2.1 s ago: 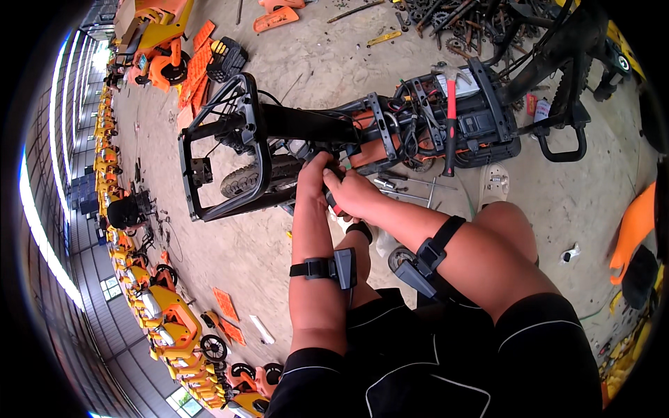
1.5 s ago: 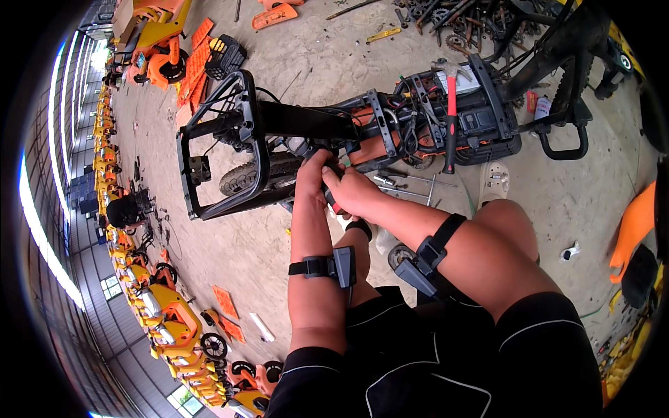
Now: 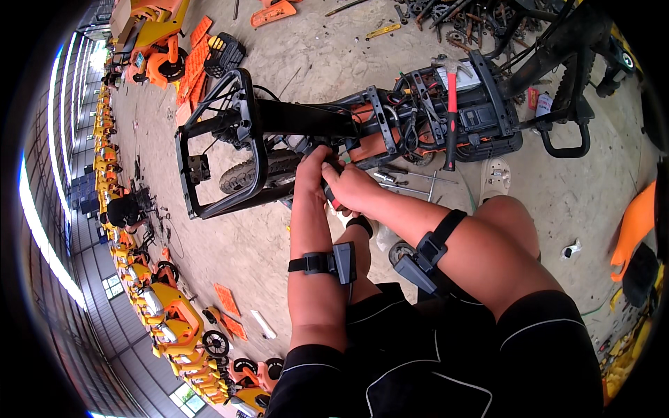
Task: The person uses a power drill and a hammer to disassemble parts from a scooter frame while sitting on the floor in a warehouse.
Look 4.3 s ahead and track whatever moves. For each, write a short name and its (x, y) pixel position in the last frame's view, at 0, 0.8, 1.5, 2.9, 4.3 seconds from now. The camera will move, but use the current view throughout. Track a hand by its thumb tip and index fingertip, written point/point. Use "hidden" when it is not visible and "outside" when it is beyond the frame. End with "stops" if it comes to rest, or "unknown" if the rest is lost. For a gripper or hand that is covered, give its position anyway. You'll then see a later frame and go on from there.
gray and red cordless power drill: (330, 176) (330, 175) (325, 183) (399, 158) (442, 200)
left hand: (327, 150)/(332, 154) (327, 148)/(333, 154) (322, 153)/(324, 155) (422, 201)/(382, 159) unknown
right hand: (323, 165)/(339, 184) (326, 165)/(340, 185) (318, 175)/(336, 172) (393, 142)/(389, 149) (427, 191)/(425, 189)

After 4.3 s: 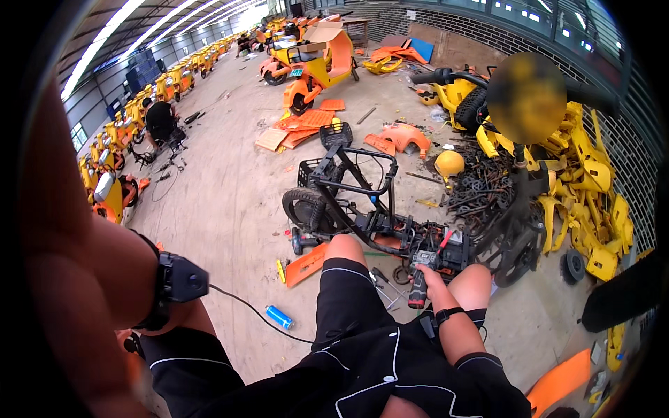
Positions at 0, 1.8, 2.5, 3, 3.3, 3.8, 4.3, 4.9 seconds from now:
gray and red cordless power drill: (420, 276) (421, 276) (477, 288) (471, 278) (463, 274) (459, 272) (458, 271) (455, 265)
right hand: (417, 265)/(414, 267) (420, 265)/(416, 267) (479, 275)/(476, 276) (471, 267)/(466, 272) (462, 267)/(458, 271) (457, 269)/(456, 272) (457, 267)/(455, 271) (455, 262)/(452, 268)

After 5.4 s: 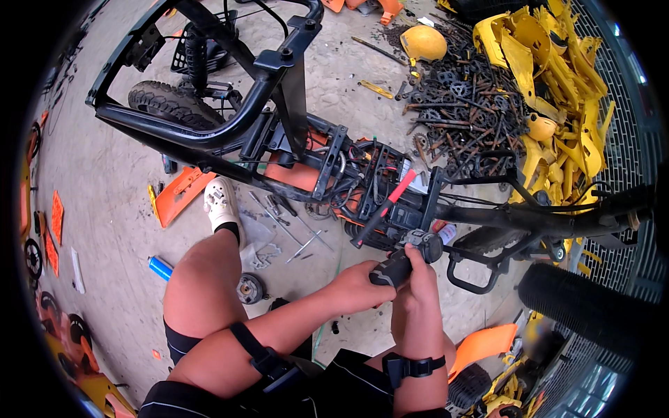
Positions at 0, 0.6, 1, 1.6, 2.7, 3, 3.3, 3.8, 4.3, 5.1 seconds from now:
left hand: (388, 295)/(385, 280) (381, 266)/(360, 246) (397, 296)/(372, 290) (407, 306)/(393, 304) (411, 310)/(399, 310) (413, 309)/(398, 306) (412, 309)/(397, 304) stops
right hand: (410, 244)/(401, 248) (410, 236)/(394, 243) (404, 243)/(396, 246) (403, 254)/(400, 253) stops

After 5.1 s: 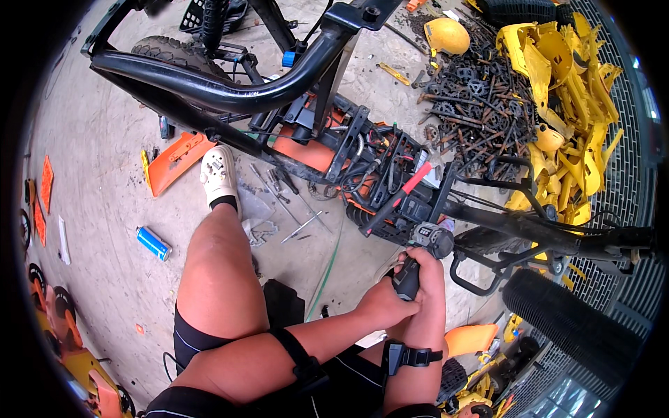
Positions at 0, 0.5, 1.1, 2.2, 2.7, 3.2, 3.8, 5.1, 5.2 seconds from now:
left hand: (417, 308)/(395, 296) (417, 309)/(395, 294) (417, 309)/(395, 295) (413, 312)/(395, 296) (414, 307)/(397, 296) (424, 296)/(408, 293) (424, 299)/(411, 297) stops

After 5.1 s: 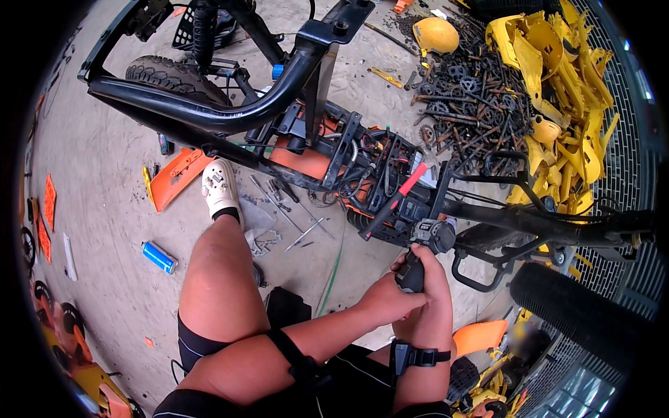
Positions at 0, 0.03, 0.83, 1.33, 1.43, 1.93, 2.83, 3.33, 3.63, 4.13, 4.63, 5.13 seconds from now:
gray and red cordless power drill: (422, 254) (422, 254) (420, 254) (420, 254) (420, 254) (422, 255) (401, 243) (356, 251) (389, 267) (400, 282) (394, 264) (389, 250)
claw hammer with red and black handle: (398, 196) (398, 196) (398, 196) (398, 196) (398, 196) (398, 196) (398, 196) (398, 196) (398, 196) (401, 196) (428, 190) (507, 194)
left hand: (429, 300)/(415, 296) (429, 299)/(415, 296) (428, 300)/(411, 295) (428, 299)/(411, 295) (427, 299)/(411, 295) (427, 299)/(411, 296) (400, 274)/(395, 248) (382, 263)/(376, 260) (400, 289)/(387, 277) (413, 301)/(406, 294) (412, 277)/(409, 271) (406, 258)/(402, 258)
right hand: (416, 244)/(406, 255) (416, 244)/(406, 255) (415, 243)/(405, 256) (416, 243)/(405, 256) (415, 243)/(405, 256) (412, 242)/(402, 250) (384, 266)/(387, 239) (370, 238)/(374, 224) (367, 230)/(367, 222) (365, 227)/(362, 222) (402, 217)/(394, 217) (446, 227)/(446, 229)

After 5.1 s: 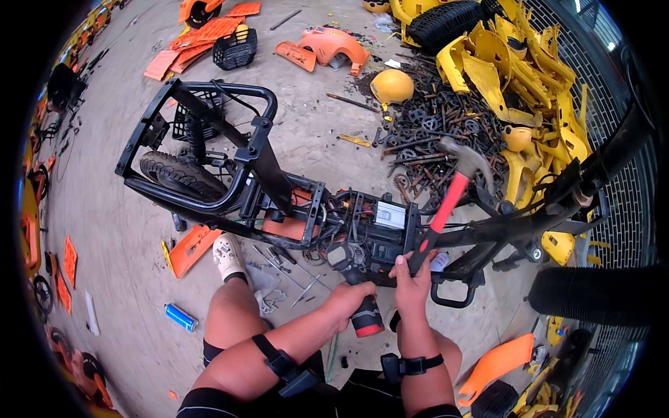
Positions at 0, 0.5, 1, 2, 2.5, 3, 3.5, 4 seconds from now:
gray and red cordless power drill: (354, 284) (360, 290) (373, 258) (352, 222) stops
claw hammer with red and black handle: (441, 214) (396, 290) (408, 293) (414, 291) (389, 299) (370, 294) (378, 294) (375, 290)
left hand: (374, 290)/(373, 291) (375, 292)/(372, 296) (379, 264)/(382, 267) (339, 250)/(341, 254) (366, 262)/(357, 256) (363, 266)/(347, 253) (360, 277)/(357, 269) (360, 282)/(360, 279)
right hand: (399, 257)/(402, 258) (392, 269)/(389, 271) (405, 267)/(402, 268) (402, 263)/(399, 265) (380, 273)/(378, 273) (359, 270)/(365, 265) (371, 265)/(371, 268) (368, 264)/(368, 270)

